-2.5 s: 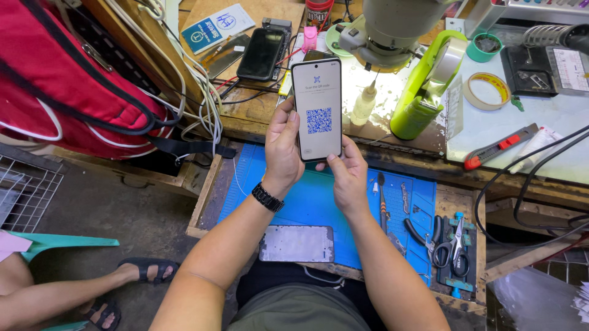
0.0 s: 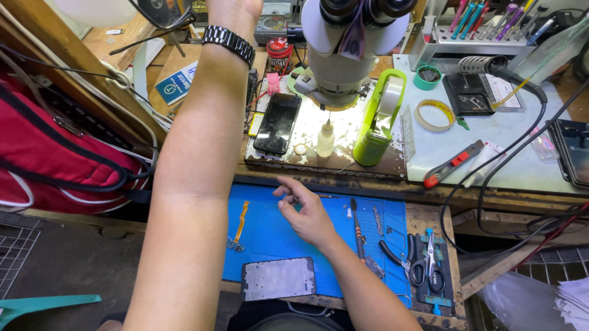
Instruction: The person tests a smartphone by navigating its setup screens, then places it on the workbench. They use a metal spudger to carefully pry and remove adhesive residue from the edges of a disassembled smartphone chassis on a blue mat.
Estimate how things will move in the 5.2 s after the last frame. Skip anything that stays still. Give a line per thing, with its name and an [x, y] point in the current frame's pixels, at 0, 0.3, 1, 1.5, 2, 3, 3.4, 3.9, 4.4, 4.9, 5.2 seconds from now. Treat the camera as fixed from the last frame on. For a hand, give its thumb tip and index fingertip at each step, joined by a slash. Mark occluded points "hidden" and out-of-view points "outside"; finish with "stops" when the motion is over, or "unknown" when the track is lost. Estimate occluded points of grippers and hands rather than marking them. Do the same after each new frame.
disassembled smartphone chassis: [279, 279] [279, 279] [279, 279] [279, 279] [281, 295] [266, 250] [291, 265] [299, 268] [296, 261] stops
silver precision knife: hidden hidden hidden [310, 265] [310, 265] [310, 265] [310, 265] [339, 259] [347, 269] [352, 267] [354, 258]
right hand: [280, 205]/[279, 179] [279, 207]/[277, 181] [286, 203]/[283, 180] [305, 193]/[304, 178] [310, 196]/[308, 184] [288, 272]/[288, 270] [334, 304]/[341, 295] [352, 278]/[351, 264] [342, 268]/[342, 259] [344, 273]/[342, 251] [370, 277]/[369, 258]

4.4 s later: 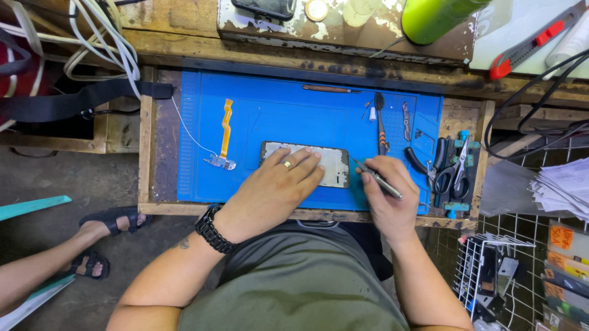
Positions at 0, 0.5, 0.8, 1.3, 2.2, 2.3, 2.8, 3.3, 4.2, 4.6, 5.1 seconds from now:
disassembled smartphone chassis: [306, 165] [308, 159] [310, 158] [310, 159] [319, 172] stops
silver precision knife: [379, 180] [374, 171] [370, 158] stops
black metal spudger: [400, 209] [400, 209] [400, 209] [393, 199] [384, 179] [382, 176] [379, 175] [377, 167] stops
left hand: [302, 188]/[316, 168] [304, 186]/[321, 164] [304, 183]/[323, 164] [305, 184]/[325, 163] [321, 203]/[334, 175] stops
right hand: [366, 174]/[368, 162] [367, 178]/[370, 153] [400, 183]/[405, 163] [408, 213]/[408, 198] [369, 174]/[370, 167] [369, 171]/[371, 164] [366, 168]/[368, 161] [363, 161]/[367, 156] stops

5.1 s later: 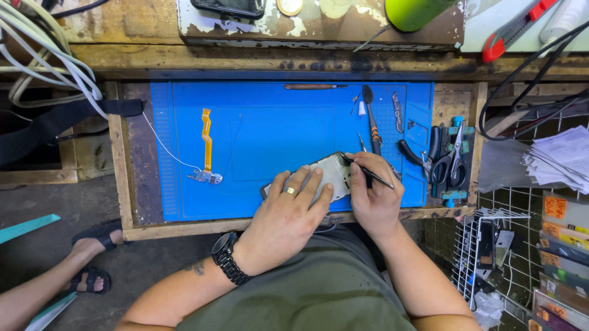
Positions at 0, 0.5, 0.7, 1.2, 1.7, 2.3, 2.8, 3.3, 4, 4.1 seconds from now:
disassembled smartphone chassis: [308, 182] [308, 182] [308, 185] [288, 198] [287, 200] [283, 199] [284, 198] [294, 215] [304, 193] [303, 197]
black metal spudger: [369, 172] [365, 175] [373, 172] [355, 194] [349, 193] [315, 185] [312, 170] [339, 181] [358, 180] [357, 184]
left hand: [313, 212]/[326, 185] [315, 214]/[327, 184] [310, 214]/[323, 187] [292, 230]/[300, 208] [293, 227]/[300, 208] [292, 229]/[298, 208] [290, 231]/[299, 210] [295, 246]/[306, 231] [286, 193]/[271, 148] [287, 189]/[278, 148]
right hand: [354, 164]/[357, 159] [350, 169]/[352, 163] [356, 167]/[359, 159] [342, 193]/[340, 186] [333, 190]/[331, 186] [304, 185]/[302, 181] [303, 172]/[299, 165] [327, 187]/[319, 179] [328, 191]/[332, 170] [328, 194]/[332, 173]

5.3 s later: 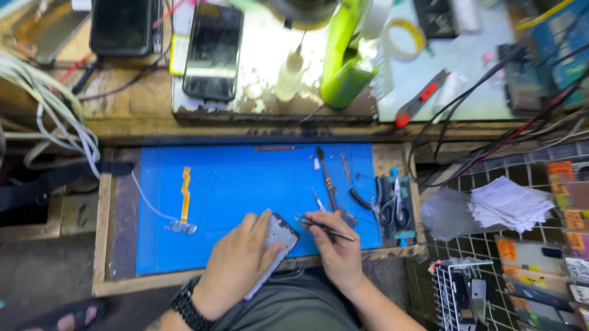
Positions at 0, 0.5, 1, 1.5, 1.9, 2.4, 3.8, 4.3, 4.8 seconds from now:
disassembled smartphone chassis: [268, 250] [281, 242] [286, 232] [289, 235] [274, 237] [265, 247] [271, 251] stops
black metal spudger: [328, 229] [320, 235] [325, 225] [326, 226] [325, 230] [306, 242] [299, 249] [305, 243] [307, 248]
left hand: [283, 249]/[270, 208] [291, 261]/[276, 211] [299, 251]/[284, 206] [299, 255]/[283, 212] [286, 257]/[272, 216] [277, 267]/[261, 226] [278, 273]/[266, 242] [281, 271]/[265, 249] [281, 273]/[265, 251]
right hand: [315, 228]/[312, 217] [311, 230]/[311, 222] [316, 225]/[316, 215] [318, 225]/[317, 215] [308, 225]/[313, 221] [291, 235]/[294, 232] [287, 242]/[288, 238] [291, 239]/[292, 235] [292, 242]/[293, 238]

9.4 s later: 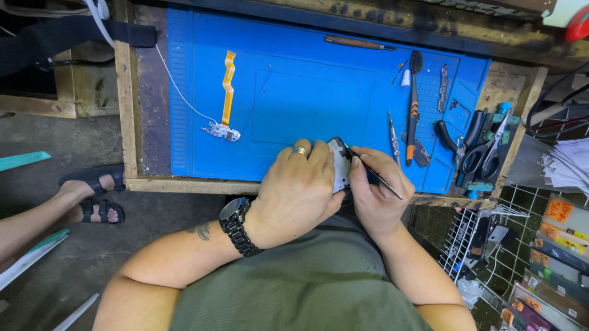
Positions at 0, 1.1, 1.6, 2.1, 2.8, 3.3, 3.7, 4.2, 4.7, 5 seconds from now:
disassembled smartphone chassis: [337, 169] [335, 171] [336, 172] [308, 169] [312, 173] [317, 172] stops
black metal spudger: [378, 177] [382, 169] [388, 167] [397, 181] [387, 173] [378, 172] [378, 176] [382, 178] [378, 178] [377, 177]
left hand: [336, 196]/[326, 165] [339, 199]/[329, 162] [339, 199]/[328, 164] [343, 194]/[350, 173] [295, 158]/[273, 163] [325, 205]/[323, 156] [324, 205]/[323, 158] stops
right hand: [356, 159]/[362, 157] [358, 156]/[364, 151] [363, 155]/[371, 151] [367, 181]/[375, 173] [365, 160]/[371, 155] [359, 160]/[365, 155] [358, 159]/[364, 155] stops

